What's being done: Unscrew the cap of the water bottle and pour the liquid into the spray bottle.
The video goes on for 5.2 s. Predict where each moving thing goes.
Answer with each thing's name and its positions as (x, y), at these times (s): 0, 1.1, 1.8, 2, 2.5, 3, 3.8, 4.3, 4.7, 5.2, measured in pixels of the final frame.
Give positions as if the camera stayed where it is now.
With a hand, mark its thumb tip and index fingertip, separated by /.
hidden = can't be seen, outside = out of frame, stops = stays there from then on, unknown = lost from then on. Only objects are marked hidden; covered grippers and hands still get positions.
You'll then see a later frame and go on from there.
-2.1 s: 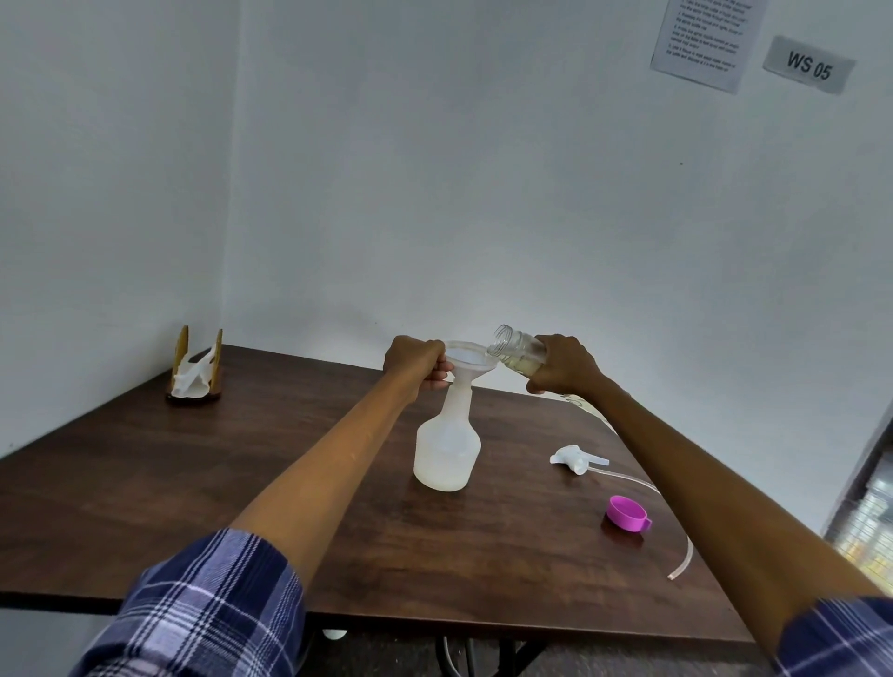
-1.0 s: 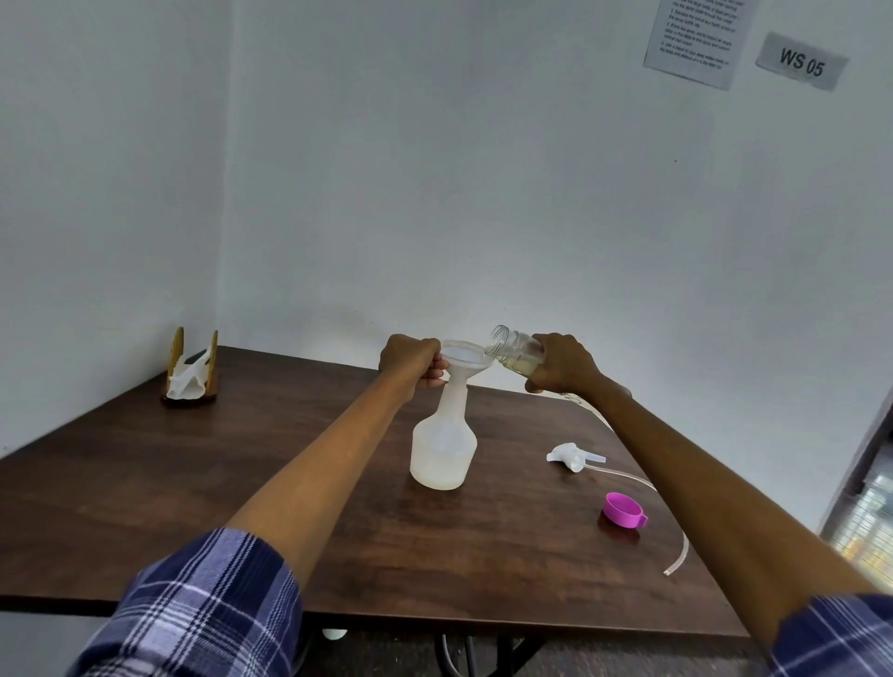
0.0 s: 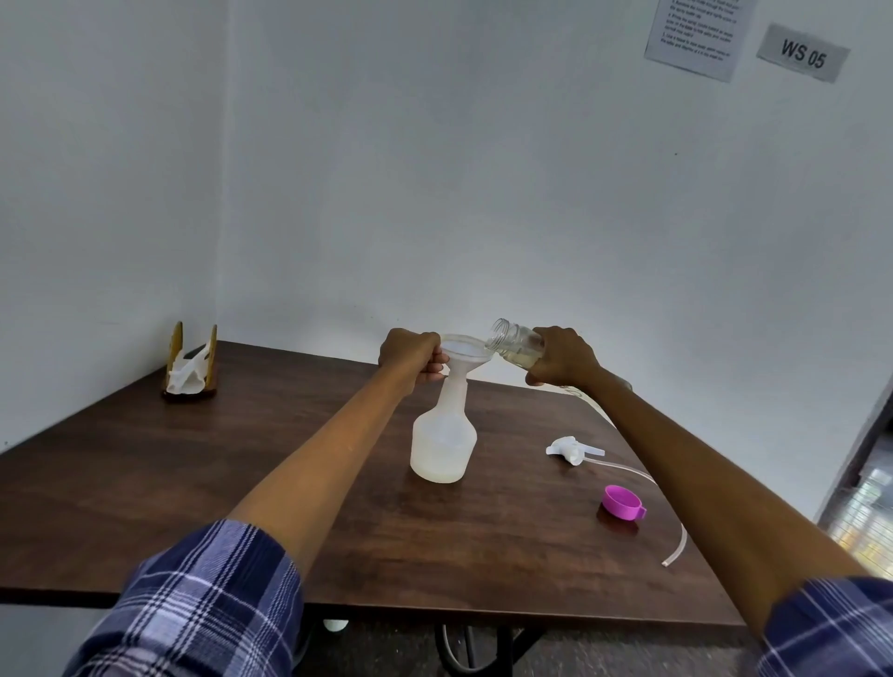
right hand: (532, 382)/(538, 357) (536, 378)/(540, 355) (537, 377)/(540, 355) (537, 378)/(540, 356) (536, 380)/(539, 356) (537, 379)/(539, 356) (536, 382)/(538, 356) (536, 381)/(537, 355) (533, 379)/(536, 355) (519, 359)/(524, 345)

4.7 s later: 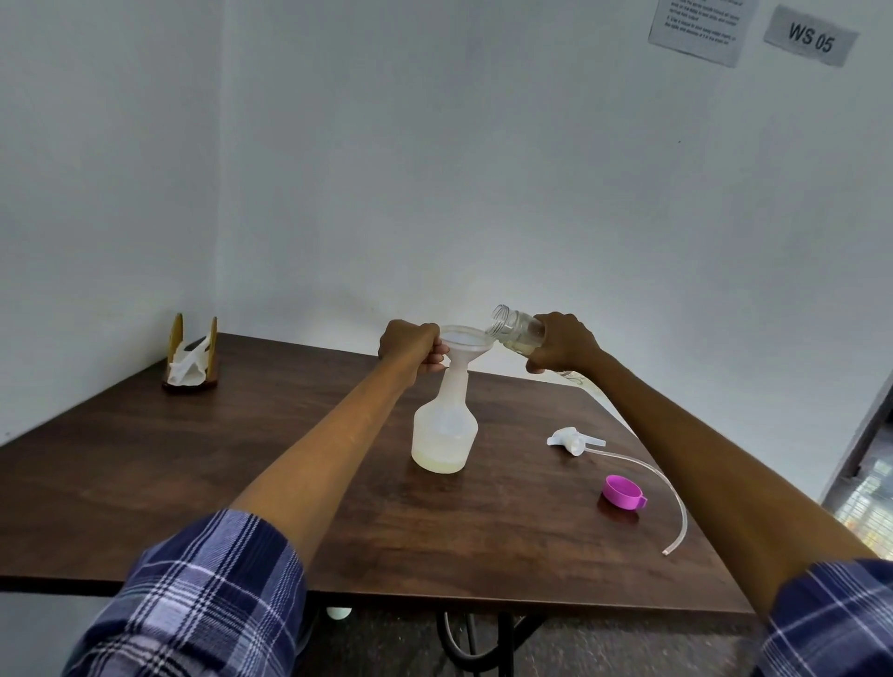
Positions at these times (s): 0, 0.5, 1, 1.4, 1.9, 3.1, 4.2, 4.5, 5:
right hand: (534, 370)/(537, 345) (519, 349)/(525, 335) (519, 373)/(531, 348) (526, 368)/(532, 344) (531, 366)/(538, 342) stops

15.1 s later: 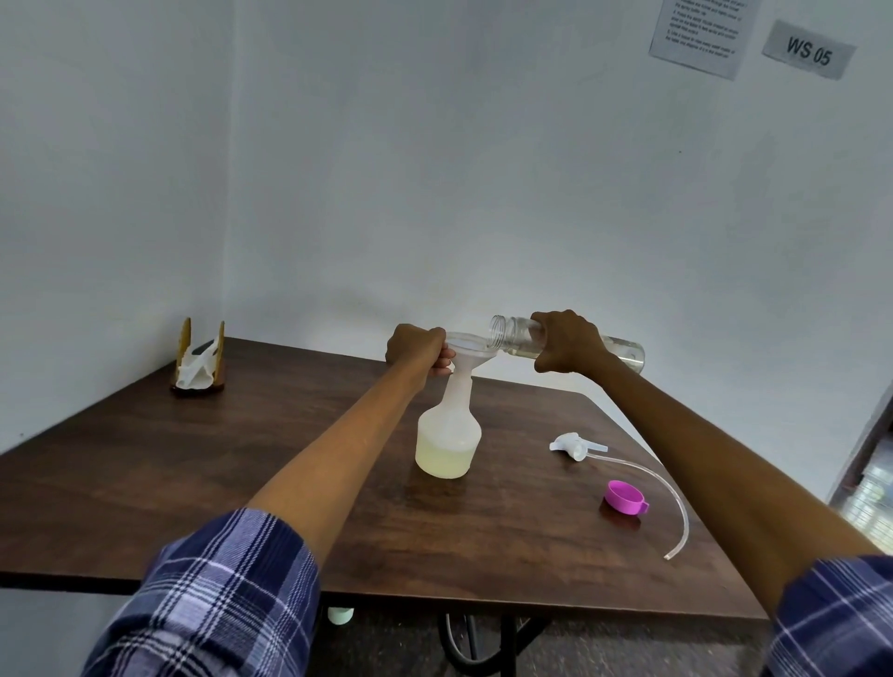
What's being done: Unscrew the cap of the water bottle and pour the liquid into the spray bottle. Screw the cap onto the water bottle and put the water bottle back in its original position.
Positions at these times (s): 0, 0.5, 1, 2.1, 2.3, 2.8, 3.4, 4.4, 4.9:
clear water bottle: (567, 343) (567, 345) (541, 380) (572, 349) (572, 347) (562, 358) (545, 389) (420, 427) (433, 434)
left hand: (436, 342)/(445, 348) (436, 342)/(448, 348) (441, 341)/(449, 346) (442, 344)/(451, 350) (441, 345)/(451, 349) (441, 344)/(449, 349) (437, 336)/(446, 355) (443, 454)/(428, 426) (458, 456)/(444, 438)
right hand: (547, 361)/(541, 340) (547, 361)/(543, 341) (521, 383)/(523, 370) (553, 358)/(546, 338) (552, 354)/(544, 335) (540, 374)/(539, 352) (520, 391)/(526, 375) (414, 419)/(417, 408) (611, 504)/(577, 473)

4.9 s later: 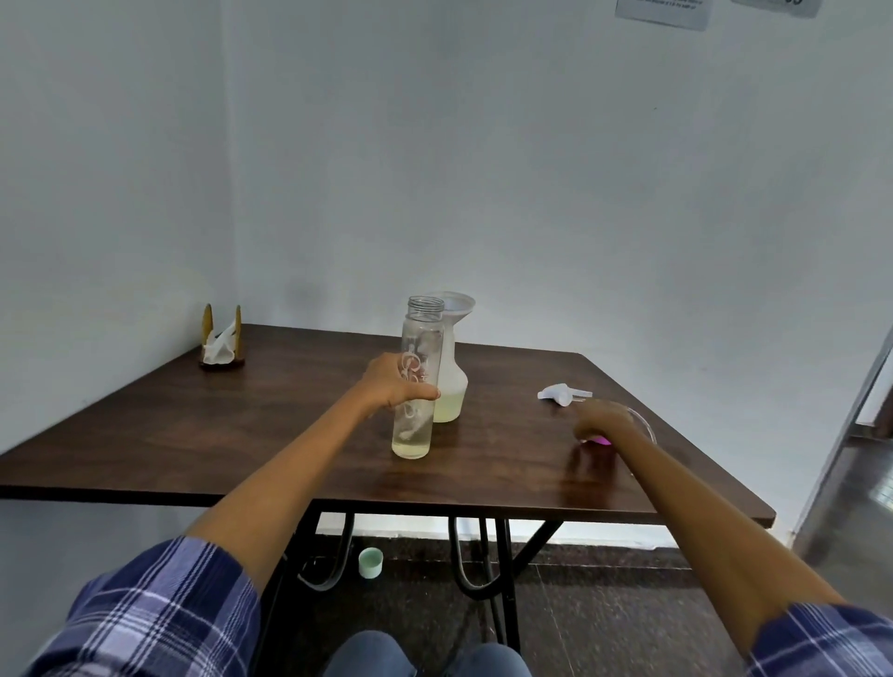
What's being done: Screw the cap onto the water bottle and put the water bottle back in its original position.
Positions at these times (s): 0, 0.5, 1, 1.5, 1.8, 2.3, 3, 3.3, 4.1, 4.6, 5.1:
clear water bottle: (417, 378) (413, 378) (354, 365) (343, 351) (342, 352) (343, 353) (344, 351) (343, 353) (344, 353) (342, 346) (335, 326)
pink bottle cap: (600, 440) (575, 438) (400, 242) (343, 278) (340, 282) (339, 281) (343, 283) (340, 284) (339, 281) (346, 285) (338, 275)
left hand: (439, 394)/(427, 381) (435, 393)/(421, 384) (378, 375)/(358, 364) (362, 359)/(348, 348) (362, 361)/(347, 350) (365, 362)/(344, 350) (363, 362)/(344, 352) (363, 362)/(344, 352) (365, 358)/(338, 351) (346, 399)/(325, 376) (290, 377)/(275, 378)
right hand: (585, 434)/(559, 414) (565, 439)/(557, 422) (376, 248)/(395, 230) (338, 283)/(341, 265) (344, 282)/(332, 274) (312, 253)/(353, 288) (341, 245)/(364, 286) (343, 283)/(333, 276) (333, 286)/(327, 281) (312, 327)/(367, 292) (317, 352)/(345, 340)

